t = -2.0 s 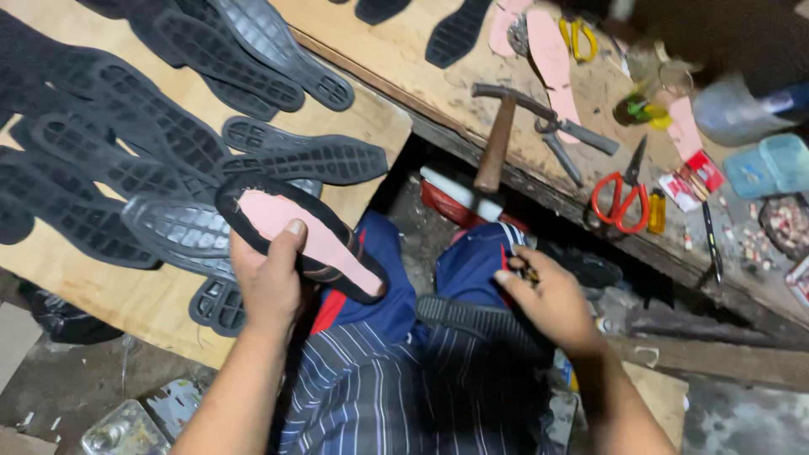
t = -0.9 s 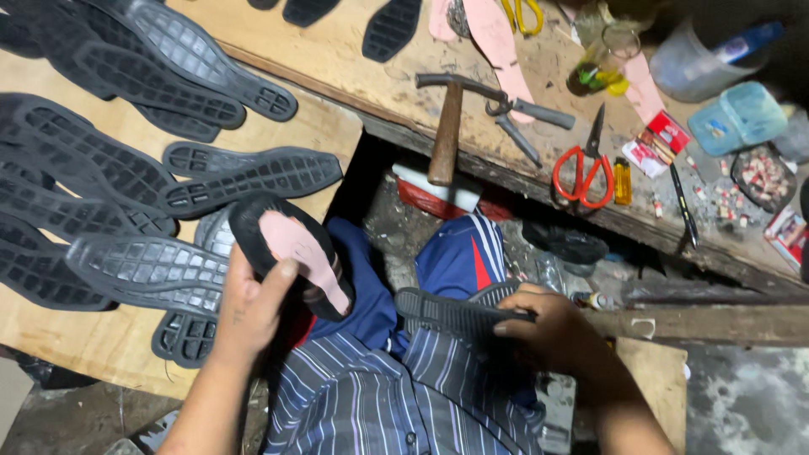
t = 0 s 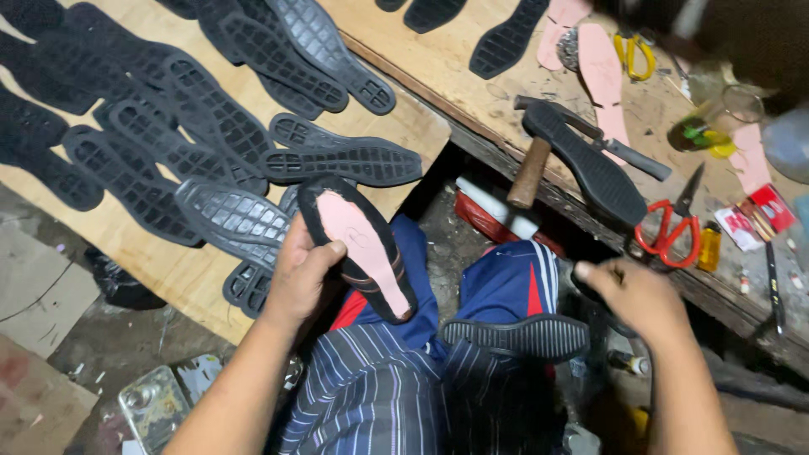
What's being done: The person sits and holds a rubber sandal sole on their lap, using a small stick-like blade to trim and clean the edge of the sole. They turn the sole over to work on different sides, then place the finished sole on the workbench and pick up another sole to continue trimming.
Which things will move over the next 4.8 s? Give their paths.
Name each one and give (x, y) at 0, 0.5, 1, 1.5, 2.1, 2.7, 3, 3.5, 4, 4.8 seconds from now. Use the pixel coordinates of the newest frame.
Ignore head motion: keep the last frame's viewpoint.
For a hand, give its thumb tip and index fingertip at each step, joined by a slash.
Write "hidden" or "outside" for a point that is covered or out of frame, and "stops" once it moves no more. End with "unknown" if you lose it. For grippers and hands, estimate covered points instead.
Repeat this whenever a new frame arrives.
black shoe upper with pink insole: (358, 248) (378, 246) (363, 268) (367, 269) (350, 249) (340, 250) (342, 242) (348, 220) (352, 227) (407, 225)
black ribbed rubber sole: (516, 337) (496, 336) (392, 275) (396, 272) (369, 234) (357, 235) (366, 229) (376, 208) (380, 215) (369, 224)
left hand: (339, 244)/(341, 204) (366, 222)/(361, 165) (349, 237)/(378, 201) (354, 238)/(384, 202) (336, 189)/(301, 159) (320, 194)/(288, 171) (403, 260)/(326, 207) (401, 223)/(361, 205) (402, 225)/(366, 213) (418, 284)/(404, 220)
right hand: (585, 274)/(603, 277) (535, 346)/(532, 323) (408, 255)/(409, 230) (411, 249)/(414, 225) (403, 315)/(415, 255) (395, 312)/(407, 257) (393, 312)/(409, 264) (419, 298)/(439, 243) (427, 299)/(438, 251) (417, 320)/(410, 272)

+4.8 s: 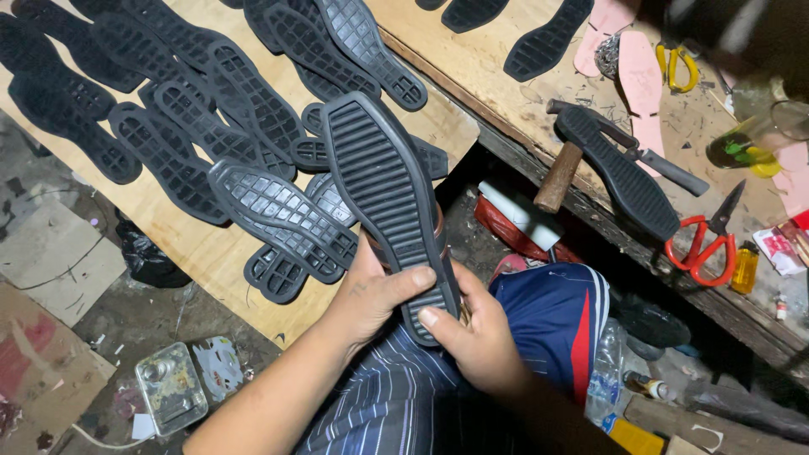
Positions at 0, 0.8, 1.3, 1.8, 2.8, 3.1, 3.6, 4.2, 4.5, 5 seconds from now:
black shoe upper with pink insole: (427, 217) (402, 236) (402, 240) (355, 205) (406, 217) (429, 245) (435, 269) (398, 252) (366, 212) (383, 219)
black ribbed rubber sole: (389, 215) (436, 232) (437, 235) (381, 191) (369, 213) (392, 245) (472, 278) (434, 247) (393, 194) (406, 195)
thin yellow stick tool: hidden (470, 263) (466, 277) (463, 292) (492, 295) (502, 295) hidden hidden hidden hidden
left hand: (435, 275)/(426, 212) (464, 281)/(409, 223) (460, 285)/(412, 229) (424, 214)/(390, 193) (404, 250)/(406, 211) (421, 300)/(423, 243) (458, 353)/(423, 251) (449, 296)/(416, 226) (426, 224)/(386, 195) (370, 200)/(392, 187)
right hand: (428, 316)/(425, 267) (422, 267)/(457, 232) (426, 272)/(452, 241) (417, 298)/(450, 238) (490, 307)/(469, 272) (475, 289)/(474, 249) (492, 284)/(502, 239) (469, 284)/(494, 228) (424, 323)/(459, 252) (439, 316)/(459, 247)

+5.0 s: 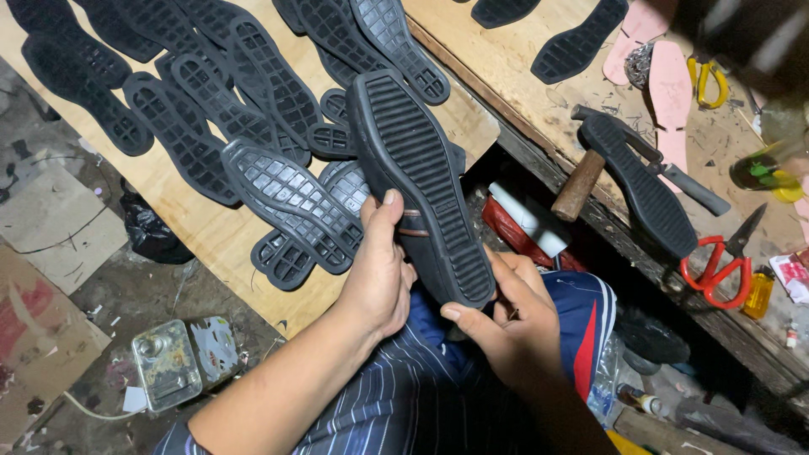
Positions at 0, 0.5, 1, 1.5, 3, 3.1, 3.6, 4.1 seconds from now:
black shoe upper with pink insole: (399, 212) (387, 210) (357, 199) (422, 205) (368, 224) (365, 212) (355, 197) (352, 200)
black ribbed rubber sole: (425, 190) (415, 196) (388, 188) (385, 200) (393, 204) (392, 194) (385, 186) (381, 186)
thin yellow stick tool: hidden hidden (496, 307) hidden (489, 305) (498, 300) (493, 292) (483, 296)
left hand: (389, 192)/(411, 180) (454, 244)/(407, 197) (418, 209)/(412, 181) (422, 256)/(420, 200) (431, 261)/(414, 201) (428, 243)/(411, 194) (419, 215)/(396, 189) (417, 215)/(387, 193)
right hand: (449, 315)/(474, 247) (442, 324)/(470, 252) (440, 311)/(465, 250) (534, 318)/(508, 278) (477, 312)/(476, 297) (480, 301)/(481, 291) (482, 294)/(479, 287) (473, 298)/(472, 290)

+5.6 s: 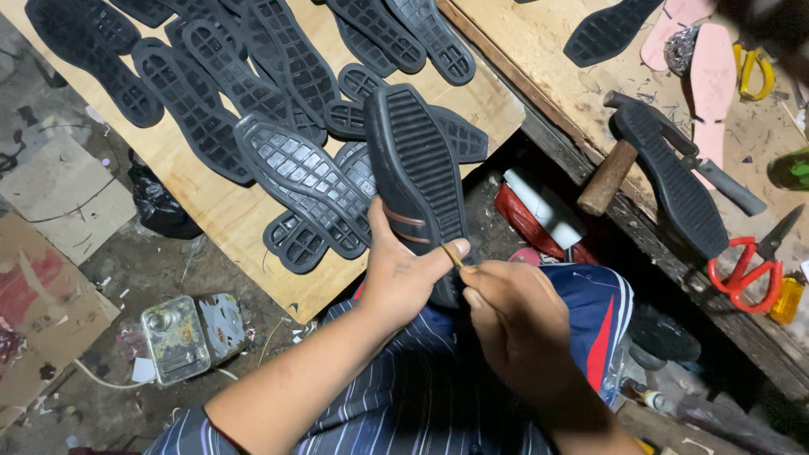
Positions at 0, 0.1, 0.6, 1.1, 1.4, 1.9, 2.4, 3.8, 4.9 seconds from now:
black shoe upper with pink insole: (398, 209) (402, 210) (406, 225) (404, 244) (408, 233) (404, 219) (405, 221) (422, 238) (388, 241)
black ribbed rubber sole: (426, 187) (430, 190) (437, 214) (436, 241) (436, 251) (426, 267) (426, 269) (434, 286) (366, 271)
thin yellow stick tool: (455, 258) (450, 255) (476, 277) (469, 273) (466, 288) (452, 298) hidden (486, 267) (419, 295)
left hand: (463, 244)/(410, 190) (464, 246)/(410, 189) (458, 265)/(426, 205) (433, 305)/(424, 217) (435, 291)/(431, 210) (439, 247)/(429, 207) (438, 246)/(430, 214) (455, 273)/(442, 233) (343, 226)/(341, 208)
right hand: (472, 297)/(472, 278) (466, 295)/(465, 273) (490, 290)/(487, 279) (434, 279)/(434, 238) (433, 302)/(436, 253) (422, 316)/(468, 251) (422, 317)/(463, 245) (512, 307)/(517, 295) (423, 348)/(427, 327)

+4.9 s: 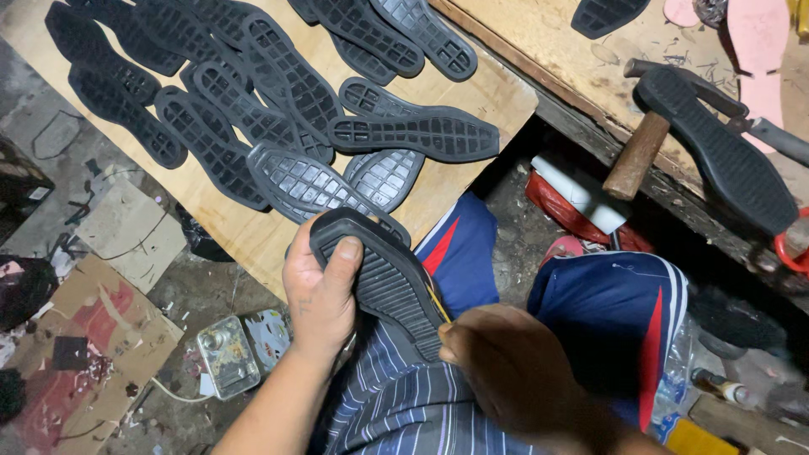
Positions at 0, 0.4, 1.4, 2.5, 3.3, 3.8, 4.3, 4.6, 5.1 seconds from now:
black shoe upper with pink insole: (402, 250) (392, 249) (394, 253) (507, 223) (506, 222) (508, 223) (509, 225) (509, 245) (513, 253)
black ribbed rubber sole: (383, 283) (375, 279) (368, 272) (519, 241) (521, 237) (517, 245) (518, 247) (521, 272) (541, 274)
thin yellow stick tool: (437, 303) (426, 296) (414, 288) (530, 272) (559, 274) (574, 269) (582, 271) (602, 256) (625, 238)
left hand: (354, 241)/(352, 222) (341, 238)/(344, 220) (326, 223)/(336, 209) (547, 247)/(529, 212) (536, 245)/(527, 208) (535, 246)/(530, 216) (540, 253)/(533, 222) (546, 285)/(513, 208) (533, 336)/(497, 237)
right hand: (447, 358)/(448, 336) (442, 353)/(434, 327) (432, 351)/(423, 317) (562, 299)/(564, 279) (549, 274)/(549, 257) (565, 266)/(566, 251) (575, 269)/(570, 258) (548, 284)/(549, 232) (585, 234)/(591, 222)

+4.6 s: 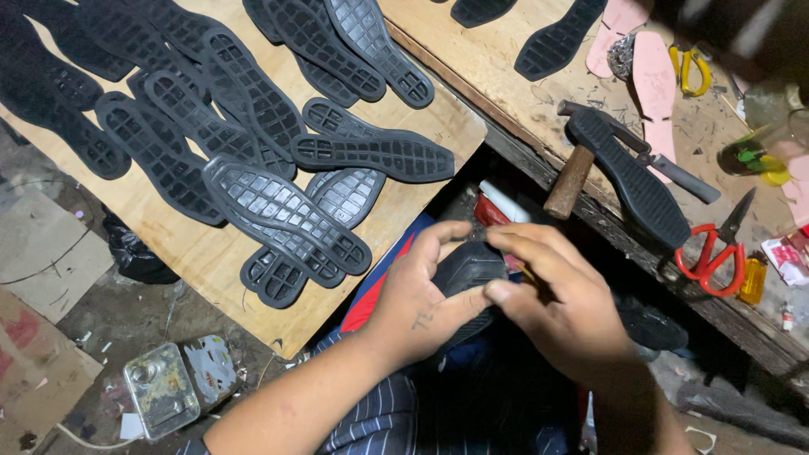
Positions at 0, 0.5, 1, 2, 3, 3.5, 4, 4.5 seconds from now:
black shoe upper with pink insole: (463, 260) (464, 269) (474, 299) (471, 308) (480, 288) (480, 302) stops
black ribbed rubber sole: (474, 284) (490, 288) (480, 277) (481, 285) (493, 316) (497, 329) (501, 333) (506, 327)
thin yellow stick tool: (541, 270) (559, 255) hidden hidden (570, 312) (568, 329) (535, 335) (492, 343)
left hand: (496, 296)/(465, 227) (484, 346)/(450, 254) (429, 310)/(451, 259) (431, 308)/(445, 271) (463, 326)/(471, 284) (490, 338)/(478, 286) (486, 342)/(465, 285) (474, 341)/(466, 284)
right hand: (498, 295)/(498, 248) (526, 252)/(530, 241) (553, 269)/(544, 281) (550, 277)/(541, 284) (551, 313)/(550, 294) (545, 333)/(549, 309) (578, 352)/(559, 330) (494, 354)/(489, 337)

